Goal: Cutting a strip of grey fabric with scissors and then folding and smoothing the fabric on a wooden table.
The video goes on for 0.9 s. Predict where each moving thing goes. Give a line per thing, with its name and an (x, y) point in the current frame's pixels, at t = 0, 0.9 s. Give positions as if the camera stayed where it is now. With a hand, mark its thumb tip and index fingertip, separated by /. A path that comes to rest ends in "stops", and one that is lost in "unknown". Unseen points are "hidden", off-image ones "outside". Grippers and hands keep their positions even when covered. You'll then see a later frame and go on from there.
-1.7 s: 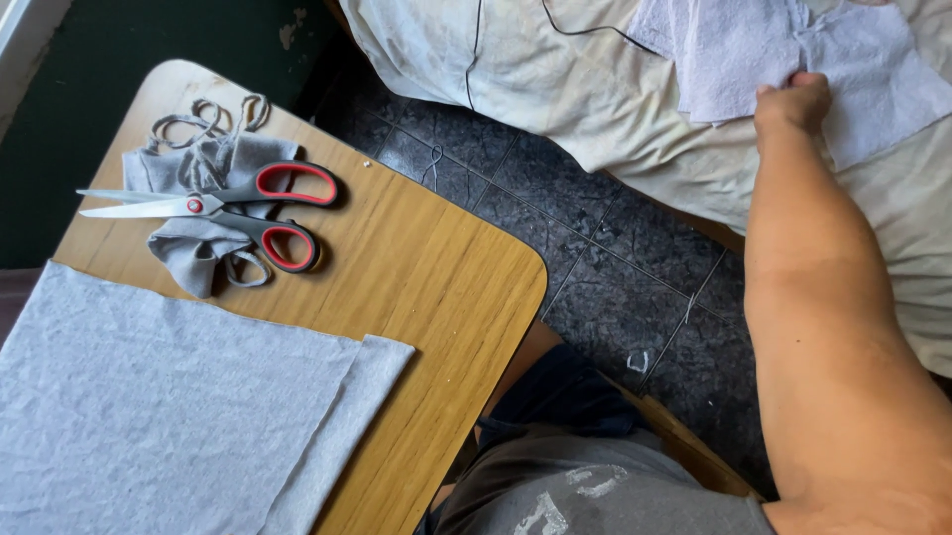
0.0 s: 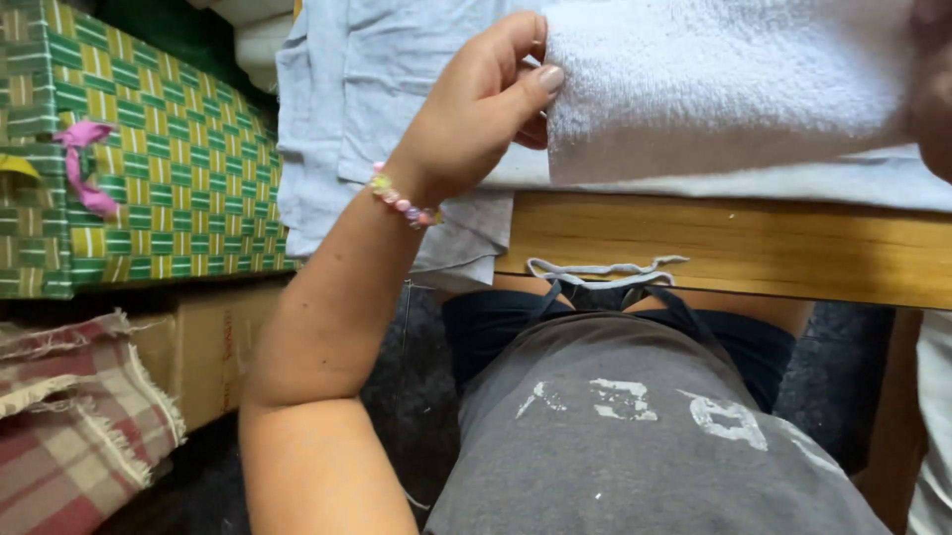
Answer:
white terry cloth piece: (729, 82) (607, 135)
left hand: (565, 78)/(552, 83) (482, 161)/(467, 158)
right hand: (929, 93)/(944, 115) (724, 144)/(749, 58)

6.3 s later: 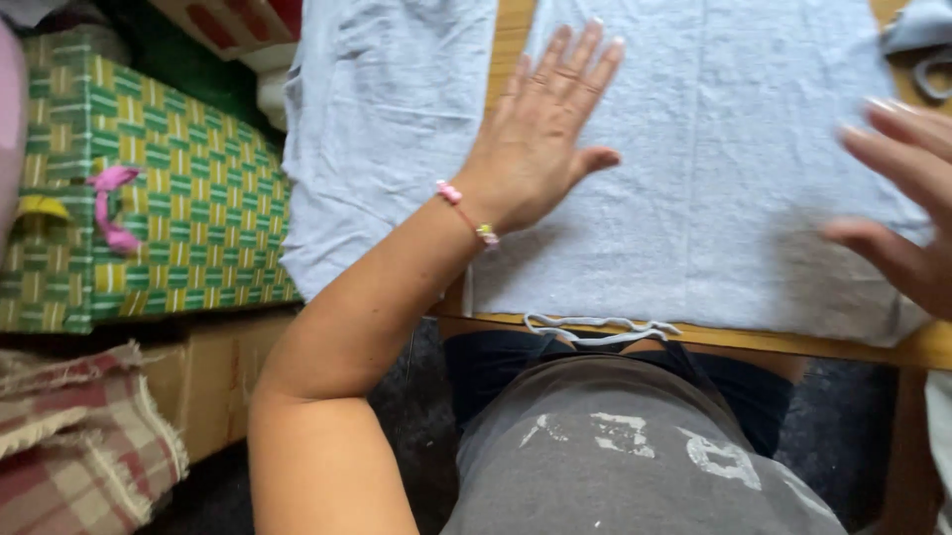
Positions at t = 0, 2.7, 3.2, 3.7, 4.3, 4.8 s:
large grey fabric panel: (692, 149) (751, 232) (757, 221) (759, 225) (739, 213) (731, 215)
left hand: (615, 161)/(612, 49) (530, 317)/(551, 304) (520, 274)/(533, 266) (527, 272)/(532, 262) (668, 434)/(728, 310) (643, 428)/(709, 306)

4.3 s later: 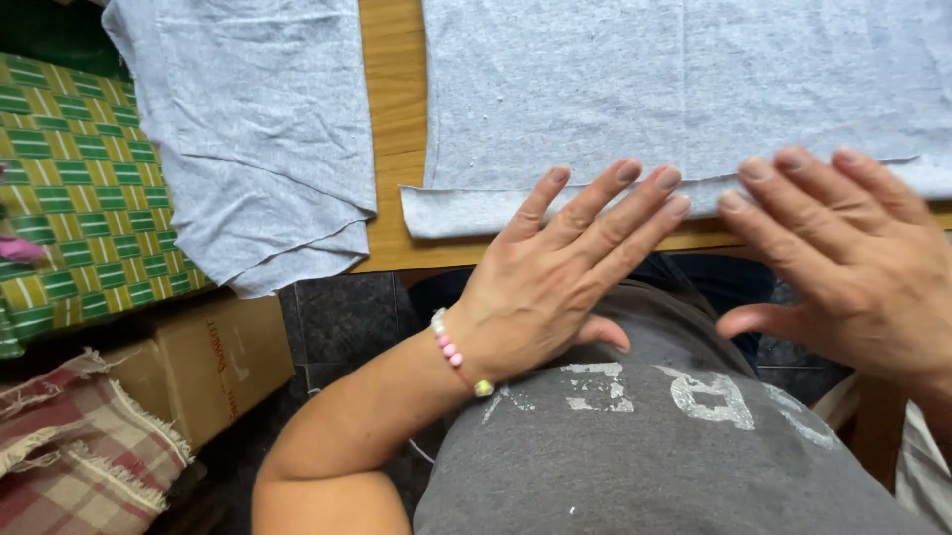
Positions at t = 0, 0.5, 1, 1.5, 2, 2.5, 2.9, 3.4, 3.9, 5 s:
large grey fabric panel: (684, 82) (677, 85) (682, 90) (672, 71) (677, 72) (680, 88) (681, 91) (677, 94) (672, 97) (690, 97)
left hand: (626, 354)/(678, 209) (603, 349)/(657, 207) (527, 346)/(520, 216) (528, 334)/(503, 221) (553, 336)/(530, 212) (632, 322)/(676, 209) (577, 222)/(572, 208) (536, 214)/(546, 245) (548, 229)/(559, 247) (472, 231)/(490, 231)
right hand: (716, 329)/(734, 192) (696, 333)/(695, 206) (759, 336)/(776, 206) (779, 330)/(807, 206) (815, 320)/(873, 194) (731, 307)/(720, 204) (760, 216)/(762, 196) (744, 211)/(757, 200) (748, 218)/(753, 219) (826, 206)/(838, 203)

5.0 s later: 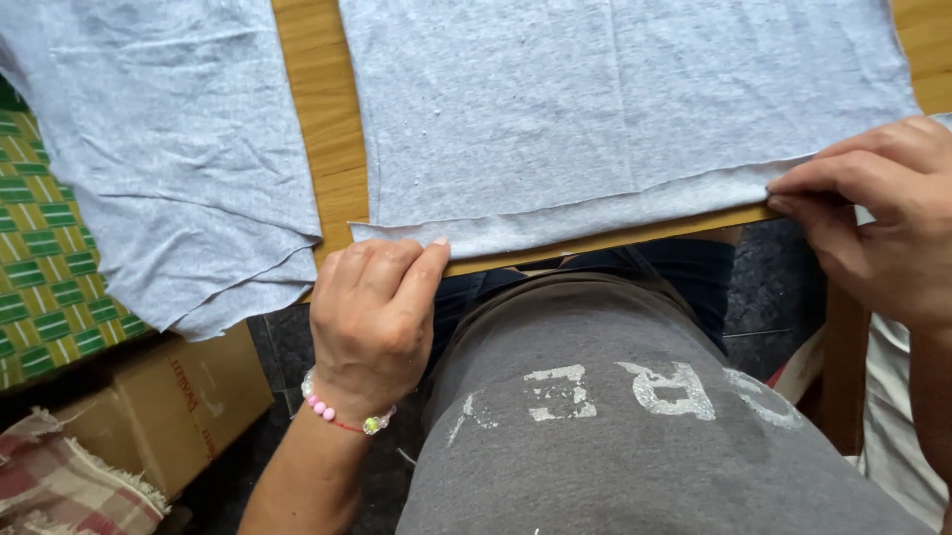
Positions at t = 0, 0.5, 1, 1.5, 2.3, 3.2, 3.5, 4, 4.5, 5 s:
large grey fabric panel: (628, 92) (626, 94) (628, 94) (627, 86) (626, 92) (623, 103) (621, 106) (618, 93) (610, 86) (618, 85)
left hand: (425, 248)/(443, 245) (429, 255)/(445, 253) (455, 261)/(455, 238) (443, 250)/(459, 240) (463, 267)/(456, 244) (564, 304)/(604, 228) (528, 326)/(530, 235) (501, 334)/(488, 234) (485, 339)/(462, 240) (454, 272)/(451, 237)
right hand: (769, 186)/(779, 182) (767, 198)/(778, 204) (788, 213)/(798, 194) (836, 181)/(838, 170) (819, 210)/(843, 180) (700, 281)/(723, 191) (744, 273)/(786, 175) (771, 265)/(828, 152) (804, 254)/(897, 135) (870, 219)/(887, 165)

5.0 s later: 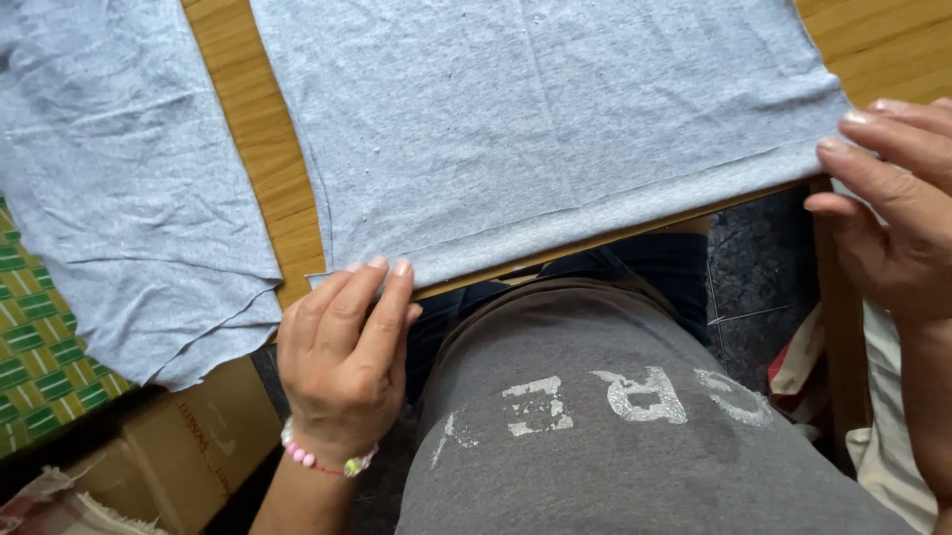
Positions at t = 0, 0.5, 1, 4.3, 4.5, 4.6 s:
large grey fabric panel: (547, 104) (550, 117) (558, 117) (538, 122) (542, 123) (502, 142)
left hand: (411, 302)/(405, 268) (401, 282)/(411, 283) (476, 268)/(467, 252) (374, 303)/(396, 287) (369, 300)/(387, 298) (380, 295)/(384, 297)

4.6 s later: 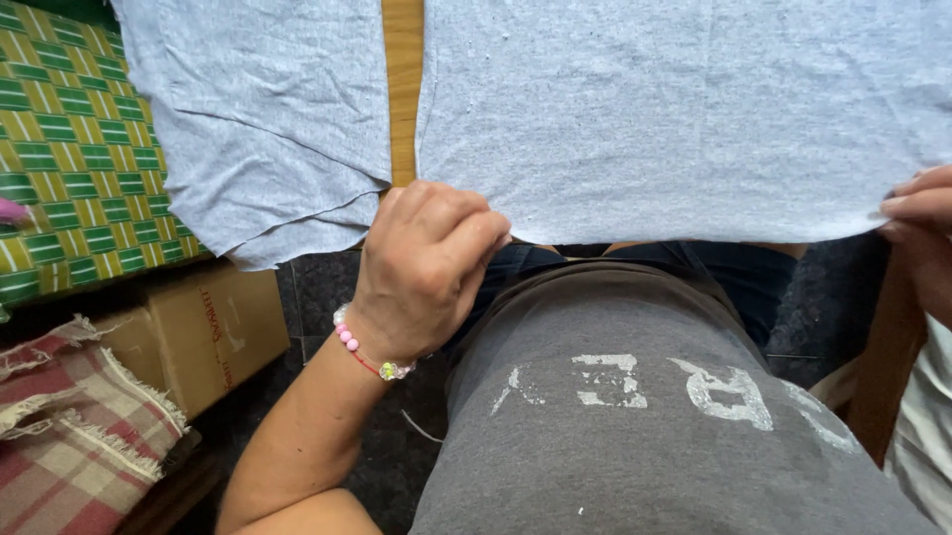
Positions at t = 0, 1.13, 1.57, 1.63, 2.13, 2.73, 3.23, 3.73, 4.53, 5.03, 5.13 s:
large grey fabric panel: (696, 89) (703, 83) (705, 82) (708, 81) (710, 79) (694, 50) (686, 41) (674, 37) (649, 45) (660, 44) (663, 43)
left hand: (499, 224)/(497, 228) (579, 217)/(627, 194) (582, 228)/(631, 197) (588, 229)/(630, 198) (680, 310)/(777, 226) (728, 316)/(830, 207) (809, 311)/(881, 183) (841, 316)/outside (871, 304)/outside (849, 306)/outside (825, 311)/(948, 185)

